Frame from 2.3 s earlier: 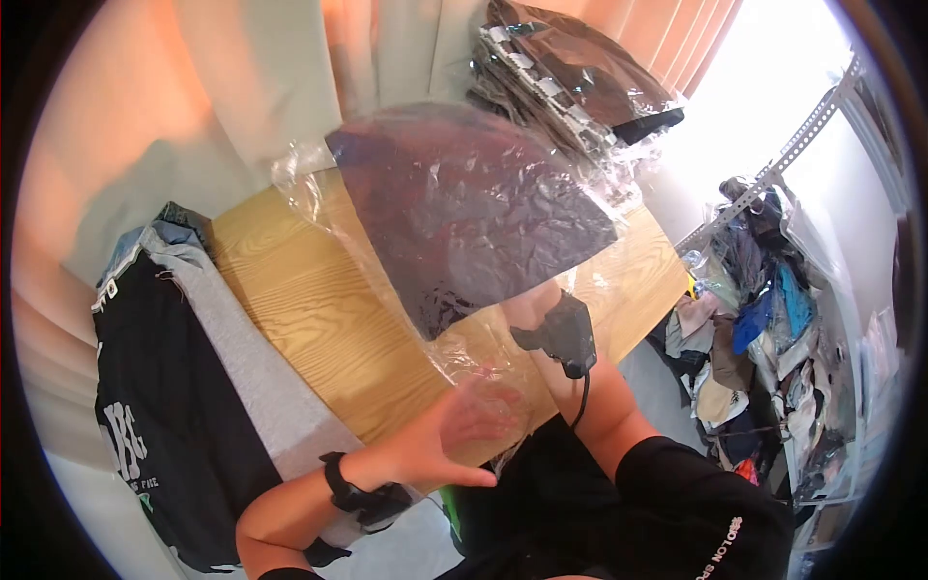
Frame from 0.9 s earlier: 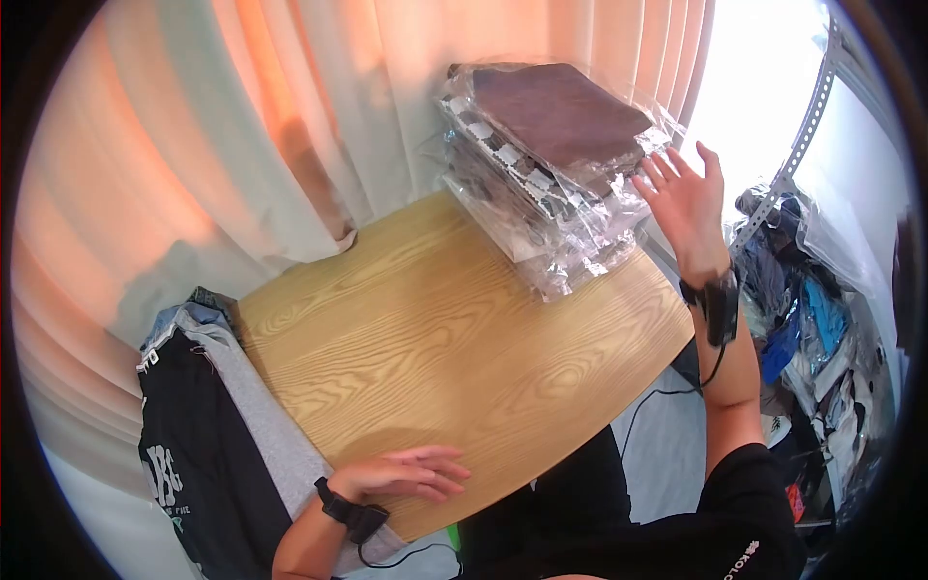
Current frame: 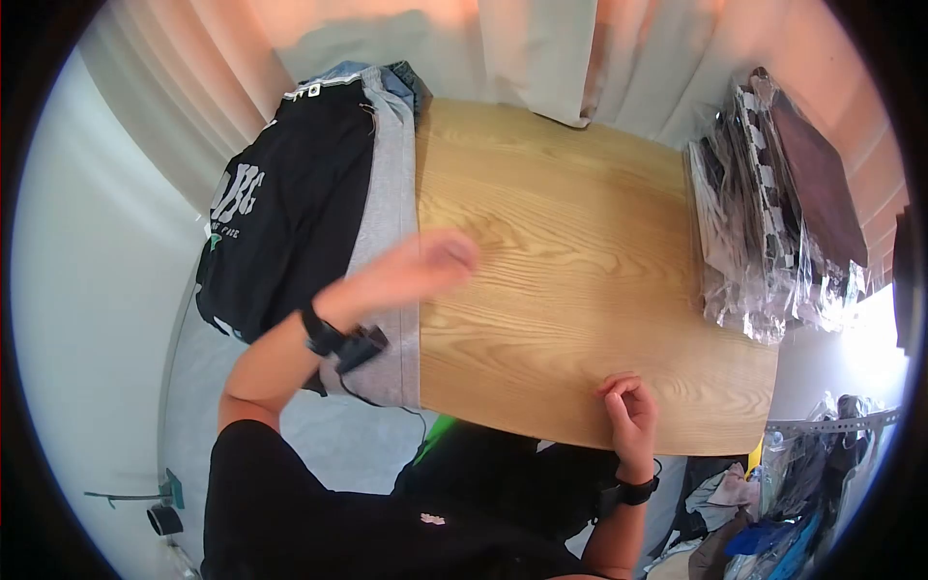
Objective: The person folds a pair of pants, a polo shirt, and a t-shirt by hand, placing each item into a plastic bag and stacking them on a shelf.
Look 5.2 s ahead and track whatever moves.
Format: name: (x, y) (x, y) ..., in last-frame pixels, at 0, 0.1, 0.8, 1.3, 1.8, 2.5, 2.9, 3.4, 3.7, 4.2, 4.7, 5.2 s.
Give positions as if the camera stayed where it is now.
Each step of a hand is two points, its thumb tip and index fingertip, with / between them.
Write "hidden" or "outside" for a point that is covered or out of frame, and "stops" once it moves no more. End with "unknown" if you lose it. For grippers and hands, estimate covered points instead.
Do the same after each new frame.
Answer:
black ABC print t-shirt: (258, 203) (258, 203) (255, 210) (278, 224) (450, 330) (422, 312) (419, 299) (518, 275) (542, 275) (555, 304) (561, 328) (550, 322)
left hand: (464, 278)/(475, 255) (401, 216)/(397, 183) (386, 124)/(386, 122) (518, 131)/(532, 132) (730, 453)/(763, 405) (278, 300)/(273, 289) (278, 242)/(272, 238) (400, 128)/(384, 114) (413, 278)/(428, 245) (416, 410)/(437, 398) (390, 406)/(408, 407) (414, 414)/(425, 400)
right hand: (609, 393)/(614, 392) (607, 395)/(613, 394) (607, 400)/(611, 398) (615, 393)/(616, 387) (693, 424)/(687, 385) (476, 256)/(487, 222) (458, 200)/(470, 186) (664, 186)/(677, 183) (635, 323)/(635, 281) (622, 464)/(615, 442) (678, 459)/(684, 443) (665, 472)/(681, 458)

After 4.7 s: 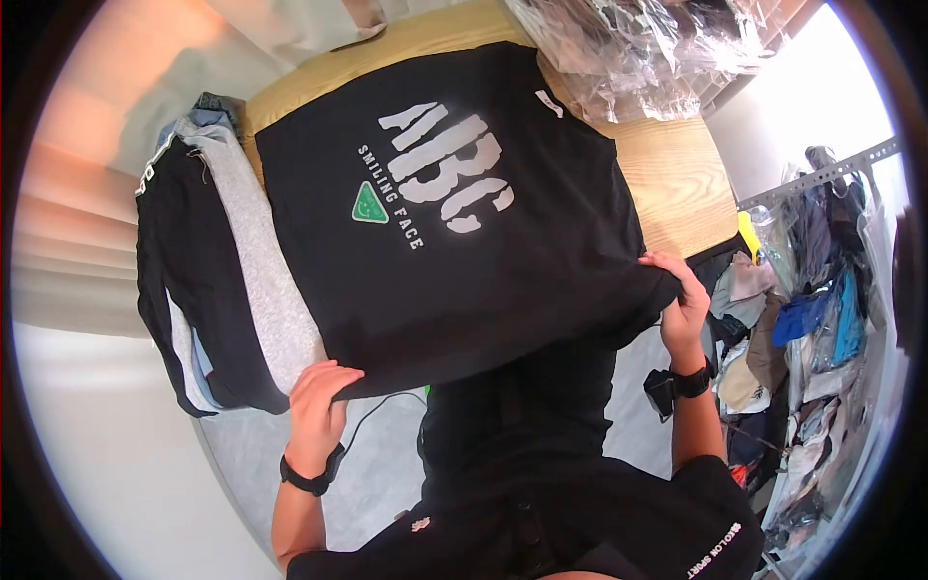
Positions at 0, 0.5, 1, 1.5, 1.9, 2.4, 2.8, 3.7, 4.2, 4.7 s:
black ABC print t-shirt: (450, 217) (456, 219) (467, 209) (471, 197) (474, 193) (469, 193) (468, 184) (462, 189) stops
left hand: (347, 385)/(356, 377) (363, 380)/(365, 361) (389, 40)/(383, 48) (448, 66)/(445, 64) (448, 32)/(441, 34) (395, 31)/(386, 31) (388, 9)/(394, 4) (445, 20)/(434, 32) (428, 10)/(425, 12) outside/(413, 5)
right hand: (658, 280)/(654, 260) (658, 299)/(667, 276) (638, 340)/(636, 307) (628, 327)/(632, 289) (625, 329)/(629, 289) (628, 331)/(629, 292) (618, 345)/(613, 318) (603, 410)/(588, 381) (596, 417)/(573, 394) (590, 407)/(565, 386)

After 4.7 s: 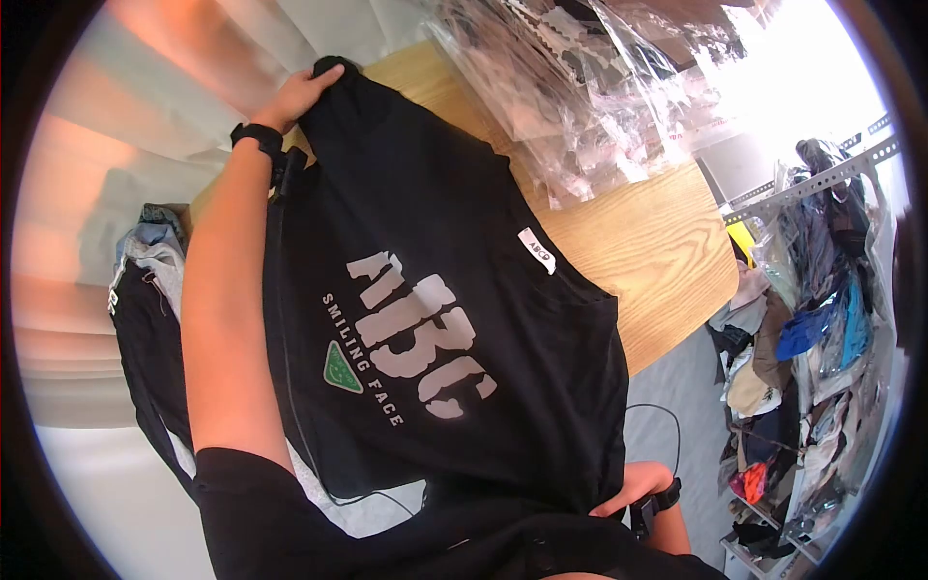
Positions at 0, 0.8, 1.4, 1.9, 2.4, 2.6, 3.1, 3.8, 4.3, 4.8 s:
black ABC print t-shirt: (435, 336) (439, 333) (442, 329) (460, 318) (468, 321) (461, 319) (465, 328) (444, 322) (461, 377) (450, 378)
left hand: (346, 74)/(335, 80) (347, 125)/(318, 136) (339, 122)/(325, 121) (366, 136)/(342, 103) (361, 147)/(331, 108) (360, 148)/(329, 107) (358, 150)/(324, 107) (359, 147)/(325, 104) (358, 434)/(326, 377) (388, 490)/(382, 476)
right hand: (597, 515)/(573, 488) (632, 427)/(638, 402) (391, 131)/(377, 107) (419, 102)/(445, 72) (393, 97)/(424, 59) (394, 94)/(410, 53) (406, 79)/(409, 51) (381, 229)/(370, 188) (646, 396)/(668, 368) (619, 424)/(622, 399)

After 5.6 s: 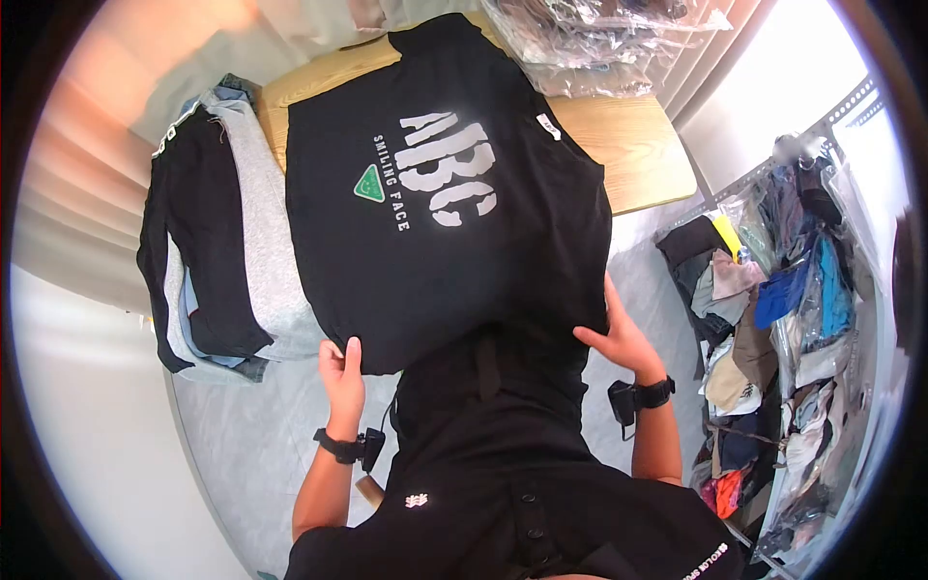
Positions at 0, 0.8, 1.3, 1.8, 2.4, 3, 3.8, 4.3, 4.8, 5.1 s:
black ABC print t-shirt: (442, 203) (428, 224) (424, 261) (429, 214) (441, 209) (443, 208) (457, 212) (449, 214) (441, 206) (439, 199)
left hand: (356, 339)/(352, 346) (281, 393)/(263, 371) (257, 431)/(248, 425) (226, 202)/(232, 194) (296, 170)/(302, 173) (315, 156)/(305, 145) (426, 70)/(418, 60) (414, 68)/(406, 63) (428, 73)/(408, 66) (436, 101)/(417, 82)
right hand: (583, 324)/(603, 268) (684, 377)/(669, 329) (731, 404)/(734, 397) (684, 152)/(682, 120) (497, 83)/(498, 76) (491, 52)/(497, 50) (495, 48)/(504, 46) (489, 47)/(503, 43) (477, 114)/(473, 79) (517, 139)/(526, 105)

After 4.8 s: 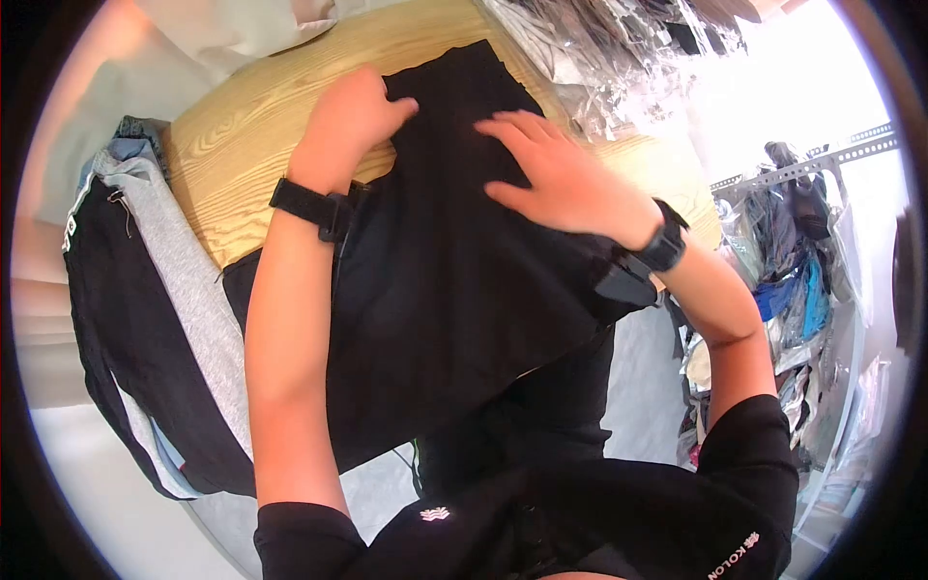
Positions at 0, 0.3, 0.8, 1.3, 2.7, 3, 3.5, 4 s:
black ABC print t-shirt: (442, 283) (443, 279) (450, 263) (455, 274) (461, 282) (446, 285) (426, 299) (430, 299)
left hand: (411, 97)/(376, 84) (424, 139)/(389, 107) (417, 109)/(367, 79) (440, 103)/(418, 22) (408, 400)/(377, 335) (372, 429)/(327, 394) (345, 434)/(331, 424) (420, 407)/(404, 375)
right hand: (502, 177)/(494, 119) (547, 201)/(554, 148) (485, 91)/(497, 52) (527, 81)/(536, 14) (592, 209)/(613, 161) (638, 207)/(623, 178) (584, 172)/(566, 180) (610, 168)/(590, 164)

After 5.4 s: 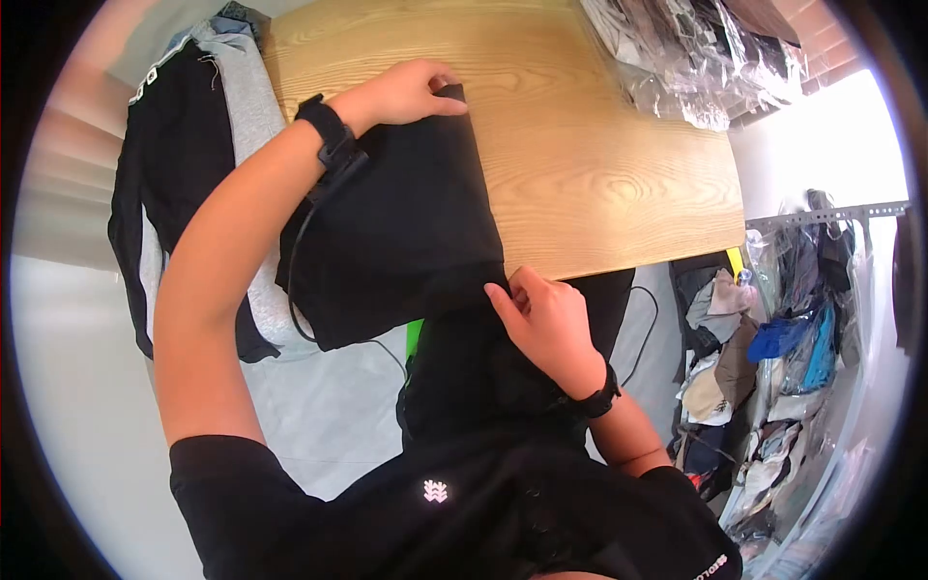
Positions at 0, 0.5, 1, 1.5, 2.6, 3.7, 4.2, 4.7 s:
black ABC print t-shirt: (399, 217) (415, 210) (528, 157) stops
empty clear plastic bag: hidden hidden hidden hidden (857, 287) (741, 263) (579, 269) (558, 323)
left hand: (464, 104)/(454, 86) (458, 87)/(444, 85) (430, 82)/(415, 50) (450, 177)/(465, 90) (391, 211)/(351, 123) (453, 254)/(467, 180) (483, 391)/(435, 311) (516, 438)/(473, 291)
right hand: (497, 288)/(521, 299) (509, 301)/(529, 324) (631, 170)/(643, 153) (567, 224)/(607, 164) (867, 295)/(875, 298) (710, 364)/(714, 361) (536, 389)/(544, 383) (523, 383)/(528, 380)

